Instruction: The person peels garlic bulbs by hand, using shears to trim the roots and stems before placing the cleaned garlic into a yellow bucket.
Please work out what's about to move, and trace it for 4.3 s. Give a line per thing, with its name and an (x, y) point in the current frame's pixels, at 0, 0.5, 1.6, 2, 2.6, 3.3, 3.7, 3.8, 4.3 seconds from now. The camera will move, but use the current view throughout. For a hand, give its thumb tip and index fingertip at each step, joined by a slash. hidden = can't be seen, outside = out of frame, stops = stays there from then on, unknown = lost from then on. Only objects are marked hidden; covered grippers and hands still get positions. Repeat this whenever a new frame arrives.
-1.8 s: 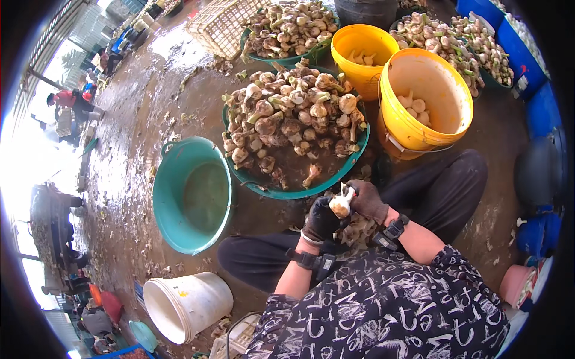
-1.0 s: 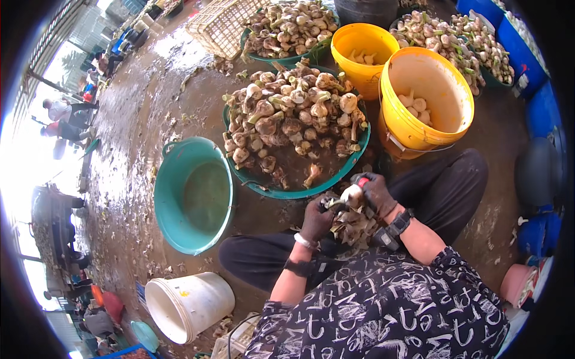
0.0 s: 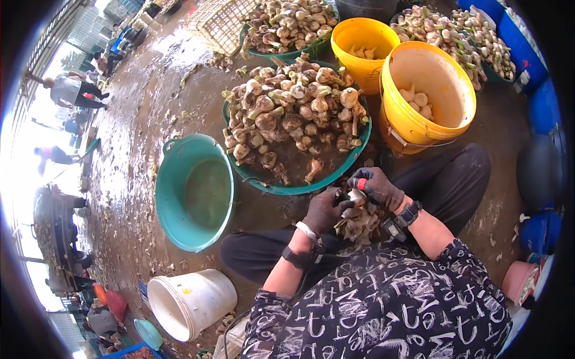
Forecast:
red-handled cutting tool: (358, 183) (373, 165) (348, 190) (360, 187) (359, 188) (352, 204) (373, 174) (373, 178) (369, 188)
garlic bulb: (356, 197) (357, 173) hidden hidden hidden hidden hidden hidden hidden
garlic bulb: (315, 167) (315, 167) (339, 195) (339, 198) (342, 194) (326, 193) hidden hidden hidden
left hand: (347, 203)/(344, 196) (328, 194)/(315, 187) (351, 202)/(336, 181) (349, 204)/(339, 190) (346, 201)/(341, 184) (331, 193)/(329, 179) (320, 198)/(314, 195) (336, 195)/(329, 191) (335, 193)/(325, 181)
right hand: (351, 181)/(351, 183) (368, 158)/(358, 162) (348, 184)/(352, 182) (356, 181)/(351, 191) (350, 185)/(351, 193) (348, 198)/(344, 188) (368, 168)/(367, 171) (367, 172)/(366, 175) (364, 182)/(363, 186)

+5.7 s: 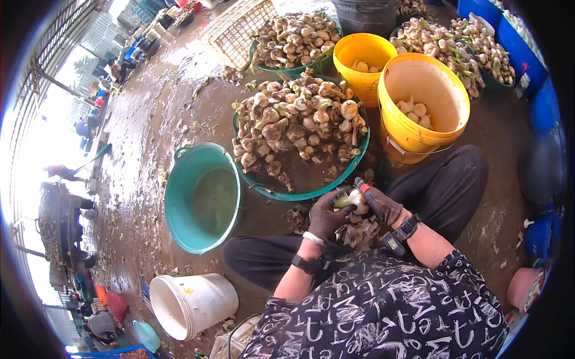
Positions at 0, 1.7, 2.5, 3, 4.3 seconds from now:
red-handled cutting tool: (363, 187) (374, 179) (364, 189) hidden (350, 197)
garlic bulb: (356, 200) (358, 183) (350, 195) (392, 111) (407, 100)
garlic bulb: (284, 179) (284, 179) (284, 179) (282, 179) (340, 200)
left hand: (350, 204)/(342, 190) (352, 204)/(334, 187) (353, 204)/(347, 197) (304, 187)/(290, 186) (348, 209)/(336, 190)
right hand: (360, 183)/(353, 191) (361, 178)/(351, 177) (352, 204)/(344, 193) (406, 126)/(378, 124) (349, 195)/(352, 198)

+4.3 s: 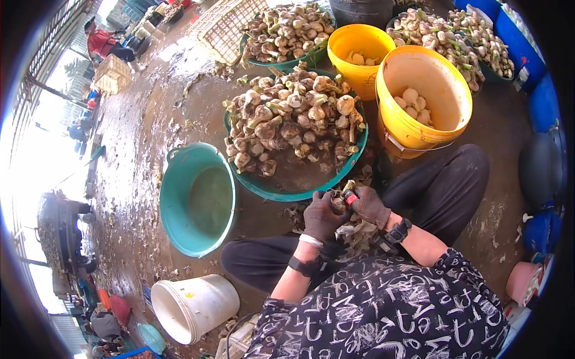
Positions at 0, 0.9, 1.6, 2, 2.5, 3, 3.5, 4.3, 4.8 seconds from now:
red-handled cutting tool: (349, 197) (361, 203) (357, 187) (356, 194) (356, 193) (362, 192) (360, 202) (361, 204) (375, 180)
garlic bulb: (339, 201) (345, 199) (339, 196) (339, 202) (337, 200) (342, 207) (340, 200) (343, 190) (349, 192)
left hand: (347, 209)/(335, 190) (334, 206)/(334, 196) (348, 207)/(328, 182) (335, 195)/(337, 186) (338, 199)/(329, 184) (349, 211)/(341, 186) (321, 196)/(320, 191) (336, 197)/(331, 188) (314, 206)/(308, 201)
right hand: (347, 195)/(351, 197) (352, 200)/(341, 184) (352, 182)/(348, 183) (348, 191)/(346, 193) (349, 189)/(342, 188) (357, 187)/(361, 183) (354, 200)/(349, 193) (357, 198)/(352, 186) (368, 173)/(362, 176)

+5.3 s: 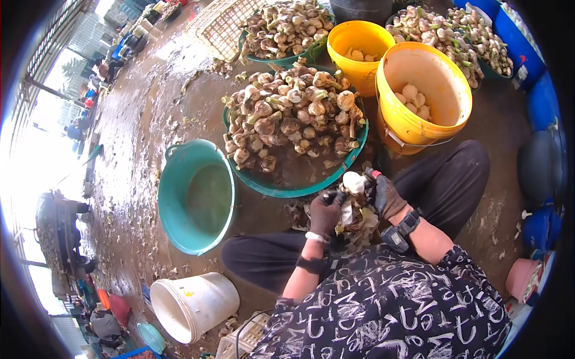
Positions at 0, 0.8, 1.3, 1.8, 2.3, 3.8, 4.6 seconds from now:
red-handled cutting tool: (373, 174) (363, 193) (362, 191) (370, 190) (366, 196) stops
garlic bulb: (354, 183) (346, 190) (345, 188) (348, 184) (348, 192) stops
left hand: (345, 194)/(343, 192) (339, 200)/(334, 194) (341, 195)/(332, 184) (322, 202)/(314, 196) (337, 196)/(331, 183) (338, 206)/(333, 191) (343, 202)/(335, 190)
right hand: (368, 168)/(357, 174) (360, 193)/(349, 196) (356, 195)/(349, 194) (362, 184)/(354, 191) (360, 197)/(350, 198) (358, 195)/(353, 207) (361, 195)/(350, 201)

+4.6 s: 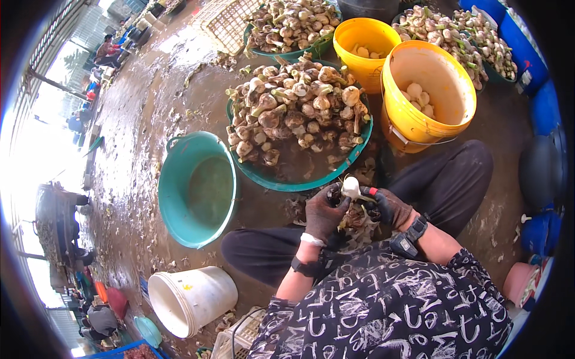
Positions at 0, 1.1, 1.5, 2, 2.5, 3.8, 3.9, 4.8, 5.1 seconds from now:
red-handled cutting tool: (369, 191) (369, 193) (375, 172) (369, 166) (356, 189) (353, 198) (370, 173) (371, 171) (369, 179)
garlic bulb: (350, 188) (347, 191) (352, 179) (412, 89) stops
garlic bulb: hidden hidden hidden (306, 147) (345, 195) (339, 190) (353, 181) (360, 182) (357, 185)
left hand: (349, 196)/(340, 184) (337, 195)/(338, 195) (323, 188)/(316, 184) (306, 142)/(309, 145) (357, 199)/(350, 184) (331, 186)/(337, 184) (332, 189)/(336, 189) (338, 219)/(336, 203) (359, 186)/(355, 177)
right hand: (366, 190)/(355, 196) (361, 190)/(359, 195) (371, 167)/(365, 179) (366, 152)/(357, 175) (349, 182)/(352, 189) (350, 194)/(344, 183) (358, 180)/(356, 174) (365, 175)/(360, 173) (362, 174)/(360, 181)

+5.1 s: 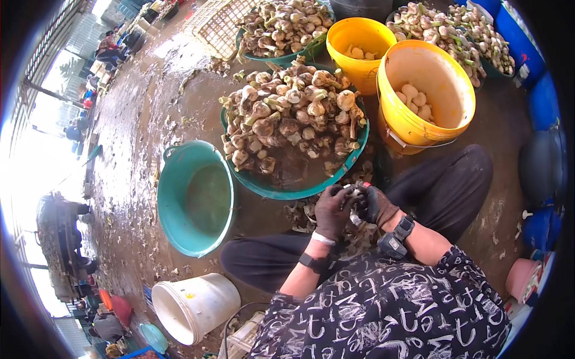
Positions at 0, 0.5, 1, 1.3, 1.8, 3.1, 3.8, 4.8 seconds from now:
red-handled cutting tool: (365, 186) (363, 189) (365, 190) (378, 144) (357, 174) (355, 212) (357, 190) (359, 204)
garlic bulb: (353, 193) (346, 191) (347, 195) (351, 138) hidden hidden hidden hidden
garlic bulb: hidden hidden hidden hidden (329, 169) (351, 204) (346, 201) (345, 198)
left hand: (354, 194)/(350, 186) (348, 196)/(340, 188) (326, 205)/(320, 203) (311, 163)/(298, 163) (327, 169)/(325, 167) (342, 203)/(342, 199) (352, 205)/(342, 187) (341, 200)/(341, 192)
right hand: (357, 180)/(356, 188) (359, 178)/(357, 190) (359, 184)/(354, 193) (382, 133)/(362, 140) (352, 165)/(347, 175) (352, 210)/(348, 197) (352, 187)/(350, 193) (351, 206)/(345, 189)

